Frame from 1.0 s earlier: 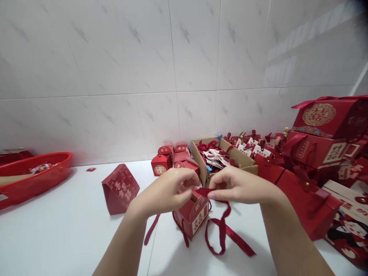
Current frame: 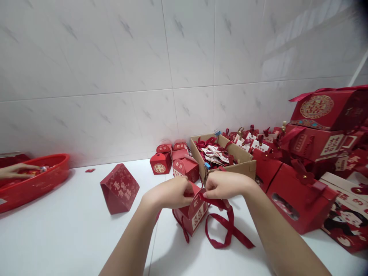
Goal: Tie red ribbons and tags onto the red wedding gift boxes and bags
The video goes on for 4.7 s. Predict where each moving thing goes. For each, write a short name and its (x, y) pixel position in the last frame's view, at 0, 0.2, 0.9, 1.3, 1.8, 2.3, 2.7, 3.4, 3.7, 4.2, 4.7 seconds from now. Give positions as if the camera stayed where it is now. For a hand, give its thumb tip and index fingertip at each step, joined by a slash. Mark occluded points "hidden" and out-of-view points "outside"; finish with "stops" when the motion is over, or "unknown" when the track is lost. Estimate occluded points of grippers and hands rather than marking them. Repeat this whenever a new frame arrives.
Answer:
long red satin ribbon: (224, 220) (224, 218) (221, 218) (212, 215) (207, 213) (212, 213) (217, 211) (215, 210) (216, 212) (227, 218) (224, 215)
left hand: (190, 198)/(184, 203) (191, 193)/(190, 200) (188, 194)/(198, 190) (193, 185)/(188, 196) (198, 167)/(186, 182) (199, 168)/(183, 181) (201, 168)/(187, 181) (202, 168)/(191, 181) (203, 168)/(195, 182) (184, 199)/(190, 197) (187, 201)/(191, 195)
right hand: (208, 196)/(219, 199) (207, 197)/(218, 197) (205, 189)/(216, 196) (200, 179)/(204, 187) (195, 172)/(195, 179) (280, 130)/(245, 117) (289, 131)/(254, 114) (213, 150)/(193, 159) (202, 179)/(204, 185) (216, 188)/(228, 195) (216, 183)/(220, 193)

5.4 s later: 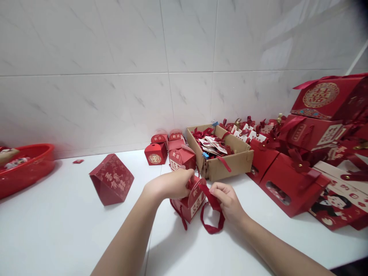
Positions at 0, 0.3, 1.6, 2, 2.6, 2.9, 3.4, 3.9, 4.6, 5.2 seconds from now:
small red gift box with rope handles: (189, 199) (188, 199) (181, 196) stops
long red satin ribbon: (214, 205) (212, 204) (201, 198) (199, 198) (205, 202) (205, 201) (205, 201) (205, 201) (205, 200) (203, 193)
left hand: (185, 192)/(188, 187) (185, 192)/(188, 188) (170, 151)/(168, 161) (175, 151)/(173, 161) (181, 176)/(173, 178) (176, 177)/(176, 176) (172, 180)/(172, 179) (173, 180)/(173, 179) (170, 177)/(174, 178) (168, 147)/(166, 153)
right hand: (209, 189)/(214, 198) (206, 187)/(210, 196) (190, 150)/(183, 145) (185, 151)/(183, 158) (181, 168)/(190, 173) (180, 169)/(191, 173) (179, 174)/(183, 177) (180, 173)/(184, 175) (175, 174)/(177, 177) (194, 163)/(196, 167)

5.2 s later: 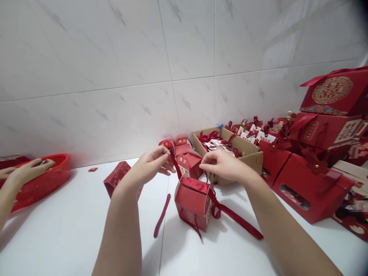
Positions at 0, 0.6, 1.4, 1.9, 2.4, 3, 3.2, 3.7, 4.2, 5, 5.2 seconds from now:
long red satin ribbon: (213, 199) (200, 189) (189, 188) (188, 187) (186, 188) (188, 188) (188, 188) (192, 189) (192, 186) (190, 188) (189, 189)
left hand: (176, 154)/(174, 160) (152, 140)/(150, 142) (142, 144)/(133, 125) (142, 143)/(133, 124) (145, 142)/(146, 136) (163, 197)/(170, 197) (169, 195)/(166, 200) (172, 198)/(166, 201) (166, 191)/(157, 187) (168, 158)/(167, 162) (158, 147)/(161, 149)
right hand: (202, 168)/(204, 173) (217, 199)/(221, 197) (224, 175)/(223, 176) (222, 161)/(212, 156) (227, 168)/(223, 162) (213, 196)/(217, 193) (212, 189)/(218, 189) (214, 187)/(222, 189) (214, 181)/(225, 183) (225, 165)/(212, 163) (227, 164)/(210, 156)

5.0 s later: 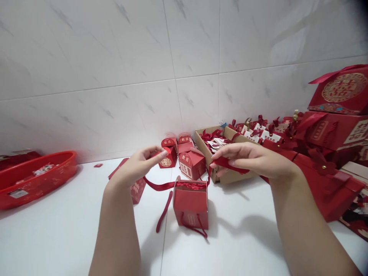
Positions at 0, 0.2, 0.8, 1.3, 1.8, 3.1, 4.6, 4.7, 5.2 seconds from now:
small red gift box with rope handles: (191, 204) (190, 205) (189, 205) (205, 218) (218, 231) (231, 245) (218, 237) (218, 236) (219, 250)
long red satin ribbon: (192, 185) (191, 186) (190, 186) (202, 197) (202, 162) (209, 164) (205, 172) (204, 172) (204, 169)
left hand: (170, 155)/(169, 159) (161, 144)/(164, 146) (127, 131)/(128, 135) (140, 132)/(137, 130) (208, 125)/(202, 127) (209, 146)/(211, 143) (210, 162)/(215, 158) (209, 163)/(211, 161) (180, 165)/(177, 161)
right hand: (228, 163)/(215, 161) (230, 163)/(212, 154) (223, 147)/(225, 156) (234, 140)/(231, 146) (222, 138)/(217, 144) (226, 134)/(221, 143) (215, 161)/(210, 163) (213, 162)/(210, 165) (236, 154)/(242, 167)

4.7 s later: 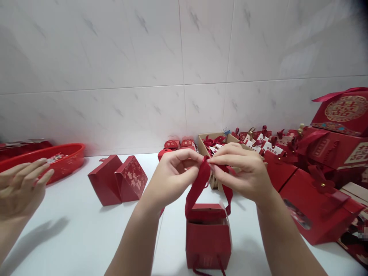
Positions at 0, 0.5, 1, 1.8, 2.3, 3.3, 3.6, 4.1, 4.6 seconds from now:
small red gift box with rope handles: (208, 237) (209, 252) (205, 225) (205, 229) (205, 226) (206, 228) (205, 230) (204, 230) (204, 225)
long red satin ribbon: (202, 176) (202, 173) (204, 199) (202, 206) (204, 203) (206, 211) (206, 215) (202, 203) (199, 208)
left hand: (207, 168)/(209, 167) (180, 168)/(178, 164) (154, 201)/(154, 196) (197, 222)/(197, 211) (182, 187)/(180, 202) (191, 217)/(196, 214) (195, 224)/(202, 212) (182, 191)/(176, 187) (168, 208)/(164, 199)
right hand: (211, 168)/(208, 170) (233, 162)/(238, 176) (268, 225)/(270, 233) (207, 211)/(211, 212) (219, 196)/(223, 191) (216, 193)/(223, 209) (213, 196)/(223, 213) (217, 193)/(233, 206) (231, 215)/(241, 214)

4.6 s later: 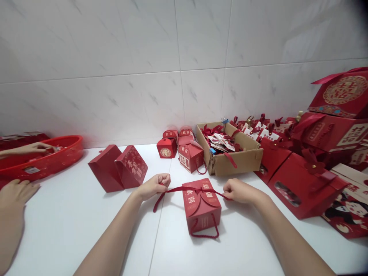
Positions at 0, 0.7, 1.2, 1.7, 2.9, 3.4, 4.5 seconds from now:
small red gift box with rope handles: (201, 205) (202, 199) (201, 196) (200, 196) (201, 196) (201, 195) (208, 203)
long red satin ribbon: (197, 191) (199, 185) (199, 181) (200, 181) (201, 183) (203, 185) (211, 185)
left hand: (167, 192)/(163, 184) (157, 180)/(157, 174) (167, 170)/(161, 179) (171, 169)/(160, 186) (179, 169)/(179, 183) (193, 182)/(193, 189) (195, 187)/(196, 195)
right hand: (226, 197)/(235, 195) (238, 188)/(246, 186) (226, 175)/(241, 188) (239, 173)/(244, 185) (216, 173)/(221, 183) (209, 192)/(221, 201) (222, 190)/(210, 183)

